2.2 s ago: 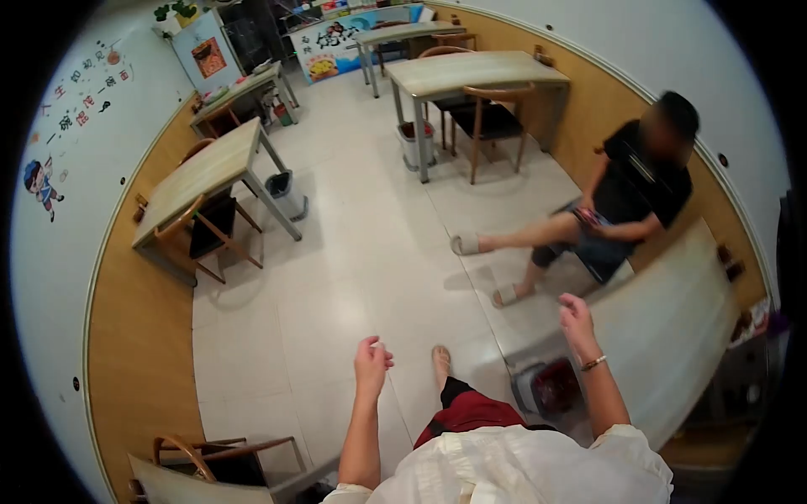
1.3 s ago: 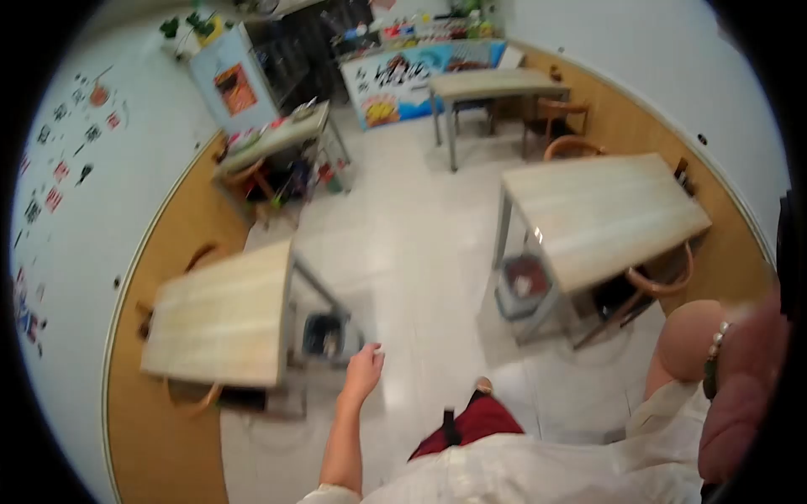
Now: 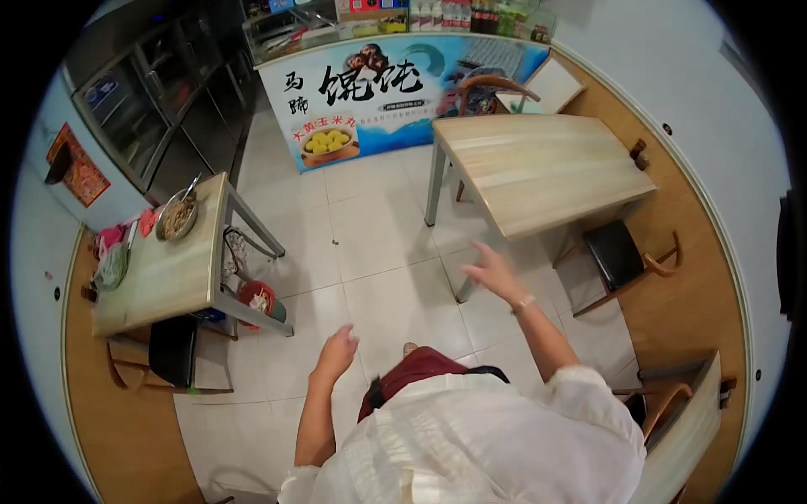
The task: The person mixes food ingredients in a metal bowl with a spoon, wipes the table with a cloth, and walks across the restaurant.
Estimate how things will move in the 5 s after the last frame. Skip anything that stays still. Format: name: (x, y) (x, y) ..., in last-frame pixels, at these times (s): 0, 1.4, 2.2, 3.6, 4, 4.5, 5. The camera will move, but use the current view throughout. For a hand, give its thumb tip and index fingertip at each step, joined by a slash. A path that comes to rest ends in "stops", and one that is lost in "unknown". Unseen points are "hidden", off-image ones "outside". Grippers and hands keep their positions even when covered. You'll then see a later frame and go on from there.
metal bowl of minced filling: (177, 217) (164, 131) (146, 139) (144, 154) stops
large metal spoon: (188, 193) (188, 193) (174, 210) (177, 183) (178, 211) (183, 191) (163, 229)
left hand: (355, 340)/(351, 327) (190, 186)/(187, 193) (179, 197)/(177, 203) (182, 169)/(179, 175) (179, 199)/(184, 201) (184, 179)/(188, 181) (163, 221)/(162, 222)
right hand: (466, 270)/(474, 243) (203, 157)/(201, 161) (174, 186)/(168, 195) (166, 194)/(166, 202) (171, 199)/(172, 199) (174, 195)/(175, 192) (172, 192)/(173, 190)

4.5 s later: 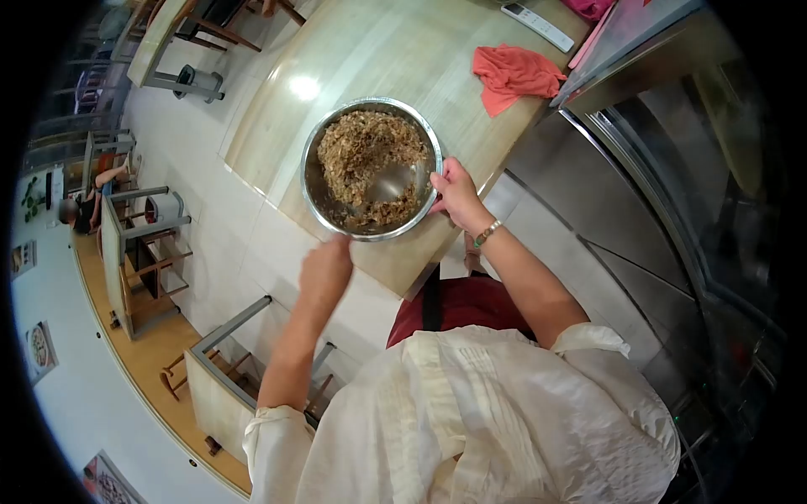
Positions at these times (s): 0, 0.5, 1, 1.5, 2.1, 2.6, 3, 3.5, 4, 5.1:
large metal spoon: (362, 214) (307, 133) (361, 221) (349, 208) (326, 190) (362, 227) (363, 216) (339, 151) (343, 185) (351, 156)
left hand: (344, 241)/(341, 244) (289, 149)/(286, 147) (362, 225)/(362, 243) (348, 238)/(339, 224) (318, 208)/(312, 225) (341, 239)/(331, 250) (351, 232)/(341, 238) (324, 176)/(320, 178) (331, 197)/(322, 211) (348, 176)/(340, 182)

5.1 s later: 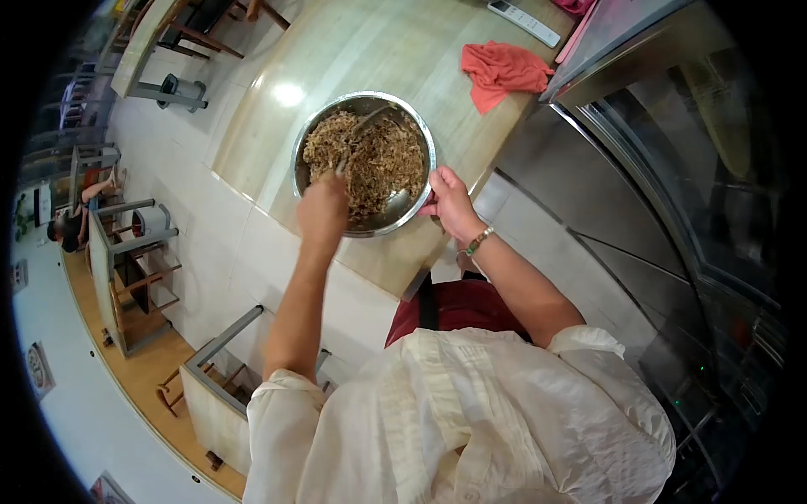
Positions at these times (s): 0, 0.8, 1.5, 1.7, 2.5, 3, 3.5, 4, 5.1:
large metal spoon: (344, 157) (365, 224) (324, 123) (286, 169) (346, 204) (324, 181) (328, 201) (300, 122) (339, 217)
left hand: (342, 178)/(333, 185) (352, 247)/(347, 254) (305, 129)/(300, 124) (278, 188)/(273, 192) (345, 231)/(335, 217) (317, 194)/(310, 208) (316, 224)/(308, 233) (280, 147)/(274, 149) (336, 257)/(326, 236)

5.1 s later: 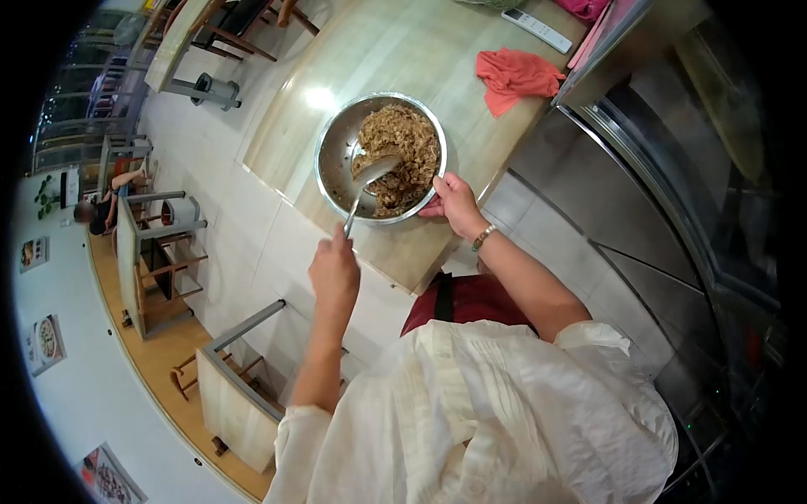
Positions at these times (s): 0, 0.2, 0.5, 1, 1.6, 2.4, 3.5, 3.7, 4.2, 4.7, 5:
large metal spoon: (354, 207) (369, 198) (365, 186) (366, 182) (354, 191) (347, 168) (351, 173) (338, 153) (348, 189) (362, 194) (343, 176)
left hand: (350, 243)/(342, 224) (362, 216)/(355, 224) (356, 199)/(351, 225) (359, 193)/(353, 204) (333, 210)/(329, 211) (333, 187)/(331, 189) (335, 187)/(330, 189) (320, 157)/(317, 149) (343, 213)/(334, 226) (351, 210)/(344, 221) (333, 194)/(325, 206)

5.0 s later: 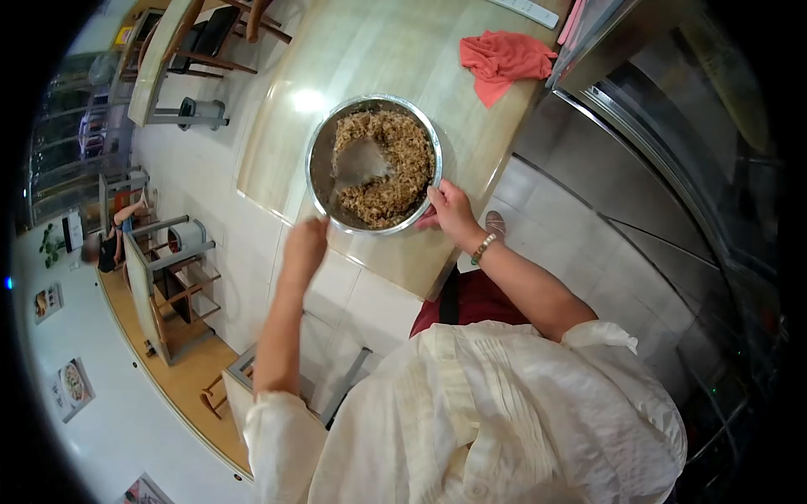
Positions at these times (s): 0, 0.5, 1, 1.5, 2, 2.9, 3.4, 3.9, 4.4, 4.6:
large metal spoon: (335, 197) (355, 217) (331, 191) (300, 193) (335, 209) (326, 131) (382, 222) (333, 204) (374, 215) (345, 193)
left hand: (327, 217)/(322, 230) (343, 235)/(334, 246) (326, 206)/(322, 218) (296, 214)/(292, 224) (325, 235)/(317, 241) (306, 153)/(300, 153) (383, 228)/(381, 250) (341, 230)/(333, 223) (364, 241)/(360, 246) (339, 211)/(335, 224)

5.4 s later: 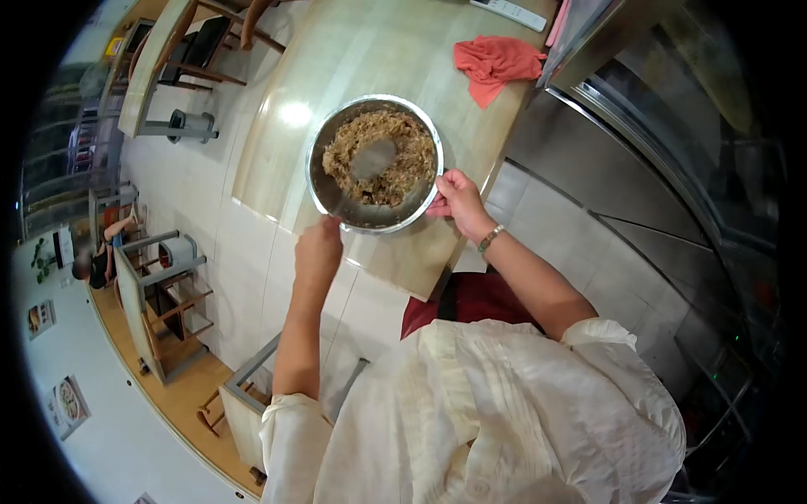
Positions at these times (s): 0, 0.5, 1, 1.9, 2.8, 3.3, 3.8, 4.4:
large metal spoon: (344, 198) (350, 217) (373, 203) (370, 217) (342, 194) (337, 204) (299, 163) (377, 218)
left hand: (336, 219)/(332, 227) (344, 251)/(337, 262) (360, 220)/(355, 226) (369, 233)/(372, 253) (335, 211)/(331, 224) (329, 230)/(323, 240) (301, 181)/(293, 190) (361, 238)/(356, 245)

